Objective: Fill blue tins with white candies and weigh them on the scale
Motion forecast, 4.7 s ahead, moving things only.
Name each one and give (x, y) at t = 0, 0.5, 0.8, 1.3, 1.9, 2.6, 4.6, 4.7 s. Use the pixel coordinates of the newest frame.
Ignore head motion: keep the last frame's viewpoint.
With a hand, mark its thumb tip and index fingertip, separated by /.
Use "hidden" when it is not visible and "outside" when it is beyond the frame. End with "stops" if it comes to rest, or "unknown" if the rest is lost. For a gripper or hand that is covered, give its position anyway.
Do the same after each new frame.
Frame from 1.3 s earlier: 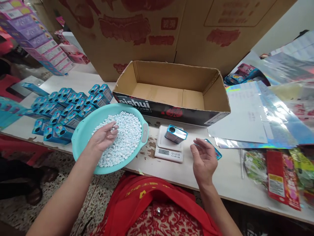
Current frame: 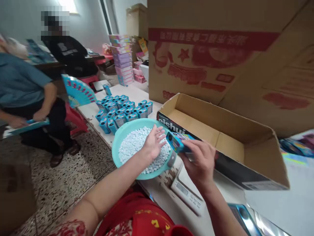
blue candy tin: (177, 142) (165, 136) (186, 143) (205, 175) stops
blue candy tin: (244, 220) (244, 220) (244, 220) (244, 220) (244, 220) (244, 220) (236, 198) (226, 188)
left hand: (157, 126)/(163, 128) (155, 129)/(157, 128) (157, 131)/(158, 132) (157, 138)/(156, 136) (155, 140)/(153, 137) (162, 143)/(160, 140) unknown
right hand: (182, 146)/(183, 142) (169, 138)/(168, 134) (188, 150)/(193, 144) (205, 180)/(212, 176) (208, 195)/(215, 190) (206, 189)/(217, 184) (226, 190)/(231, 190) (218, 185)/(223, 182)

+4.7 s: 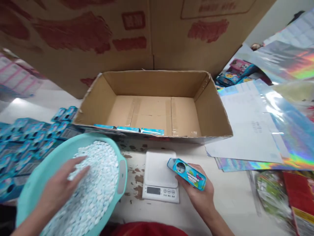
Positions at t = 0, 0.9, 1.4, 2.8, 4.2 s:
blue candy tin: (187, 174) (165, 172) stops
handful of white candies: hidden (48, 191) (80, 180) hidden hidden
left hand: (87, 168)/(86, 159) (40, 176)/(56, 172) (86, 170)/(87, 172) (155, 172)/(162, 174) (86, 192)/(87, 190)
right hand: (180, 175)/(184, 166) (197, 193)/(199, 180) (192, 190)/(195, 179) (193, 186)/(193, 178) (189, 189)/(190, 179)

